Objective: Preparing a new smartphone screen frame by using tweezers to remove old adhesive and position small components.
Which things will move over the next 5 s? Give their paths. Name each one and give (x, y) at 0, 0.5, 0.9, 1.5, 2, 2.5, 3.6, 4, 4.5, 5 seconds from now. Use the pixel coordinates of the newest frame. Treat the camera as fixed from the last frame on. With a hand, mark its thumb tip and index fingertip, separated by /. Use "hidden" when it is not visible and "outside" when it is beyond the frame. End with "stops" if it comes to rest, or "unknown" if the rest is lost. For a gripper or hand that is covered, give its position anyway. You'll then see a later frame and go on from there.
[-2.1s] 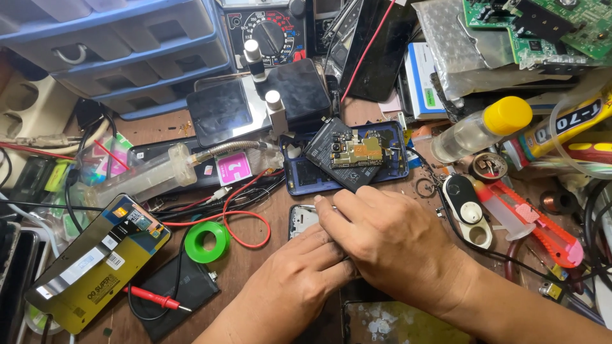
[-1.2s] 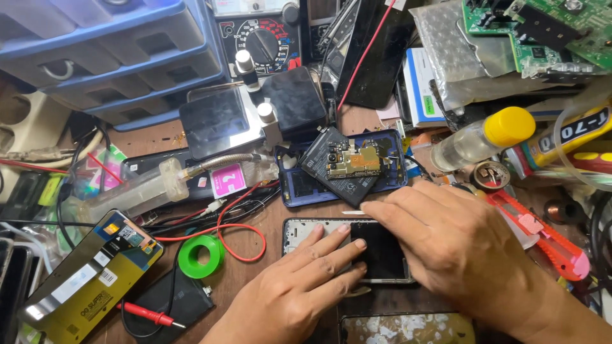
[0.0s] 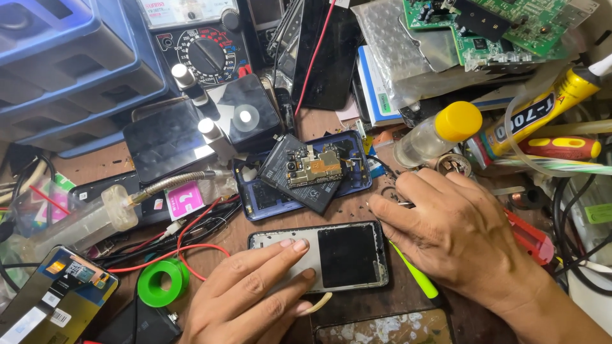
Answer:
metal tweezers: (404, 203) (400, 203) (402, 210) (404, 220) (403, 219) (389, 218) (387, 212) (393, 218) (391, 220) (397, 214)
left hand: (311, 298)/(310, 276) (309, 301)/(310, 283) (310, 299)/(310, 282) (319, 297)/(322, 265) stops
right hand: (387, 217)/(382, 208) (377, 215)/(372, 203) (364, 222)/(360, 188) (401, 233)/(368, 213) (408, 226)/(378, 216) (400, 228)/(368, 215) (398, 224)/(365, 209) (396, 232)/(367, 221) (396, 232)/(362, 220) (394, 221)/(367, 213)

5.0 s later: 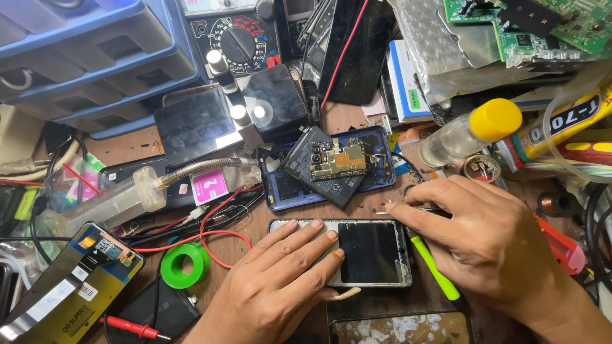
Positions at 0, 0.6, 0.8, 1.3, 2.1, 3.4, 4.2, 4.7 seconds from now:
silver and black smartphone screen frame: (339, 253) (340, 253) (339, 253) (340, 253) (340, 254) (337, 258) (340, 259) (359, 264)
metal tweezers: (421, 210) (415, 216) (414, 216) (421, 211) (428, 200) (432, 188) (405, 216) (377, 226)
left hand: (337, 291)/(340, 257) (337, 290)/(340, 257) (337, 290)/(340, 257) (337, 292)/(341, 257) (337, 291)/(340, 258) (340, 301)/(337, 265) (318, 292)/(336, 275) (340, 304)/(357, 281)
right hand: (417, 217)/(390, 208) (415, 227)/(386, 214) (415, 227)/(383, 213) (420, 221)/(387, 208) (430, 205)/(391, 198) (422, 214)/(398, 171) (413, 232)/(390, 214) (400, 246)/(377, 229)

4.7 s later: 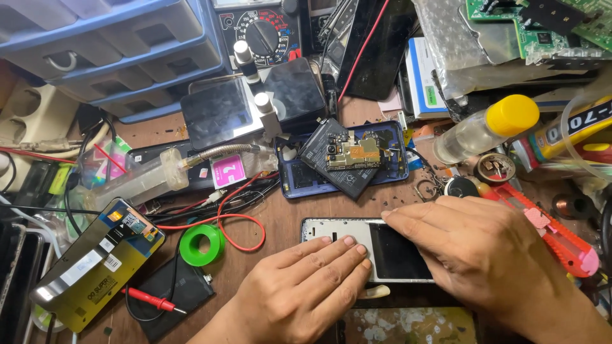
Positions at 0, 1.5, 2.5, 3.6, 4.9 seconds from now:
metal tweezers: (390, 218) (373, 218) (385, 220) (353, 219) (326, 219)
right hand: (412, 239)/(389, 220) (394, 231)/(368, 216) (412, 237)/(383, 217) (372, 234)/(349, 218) (351, 231)/(342, 229)

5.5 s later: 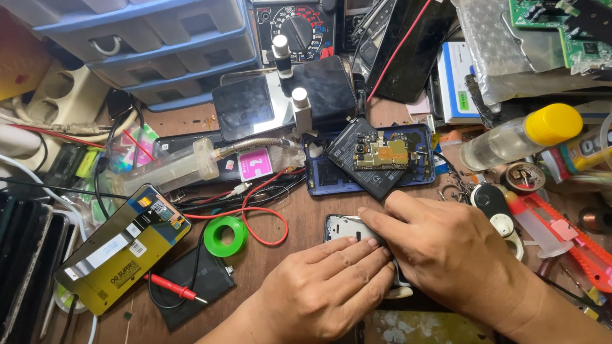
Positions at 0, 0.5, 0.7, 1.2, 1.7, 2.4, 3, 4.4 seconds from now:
metal tweezers: (361, 218) (360, 218) (357, 218) (353, 217) (359, 216) (356, 215) (346, 217) (470, 207)
right hand: (384, 234)/(365, 220) (380, 231)/(366, 227) (380, 233)/(366, 229) (371, 226)/(367, 228) (382, 230)/(366, 225) (380, 235)/(362, 225) (362, 231)/(354, 220) (455, 211)/(428, 193)

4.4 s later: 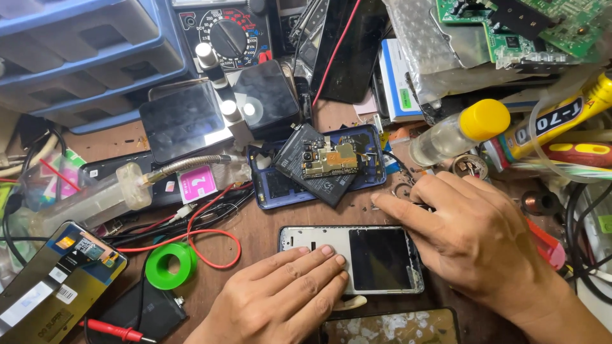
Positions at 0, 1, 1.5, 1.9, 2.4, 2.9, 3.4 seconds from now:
silver and black smartphone screen frame: (351, 259) (351, 261) (349, 260) (348, 259) (346, 260) (344, 268) (343, 270)
metal tweezers: (419, 206) (392, 217) (391, 209) (404, 198) (386, 230) (357, 232) (348, 233)
left hand: (331, 291)/(346, 278) (332, 294)/(345, 279) (330, 295)/(344, 279) (328, 292)/(340, 276) (328, 288)/(339, 277) (324, 293)/(334, 282) (324, 291)/(333, 279)
right hand: (406, 211)/(378, 196) (380, 210)/(400, 216) (378, 210)/(392, 205) (400, 212)/(398, 183) (397, 238)/(367, 203) (388, 245)/(353, 228) (368, 255)/(345, 226)

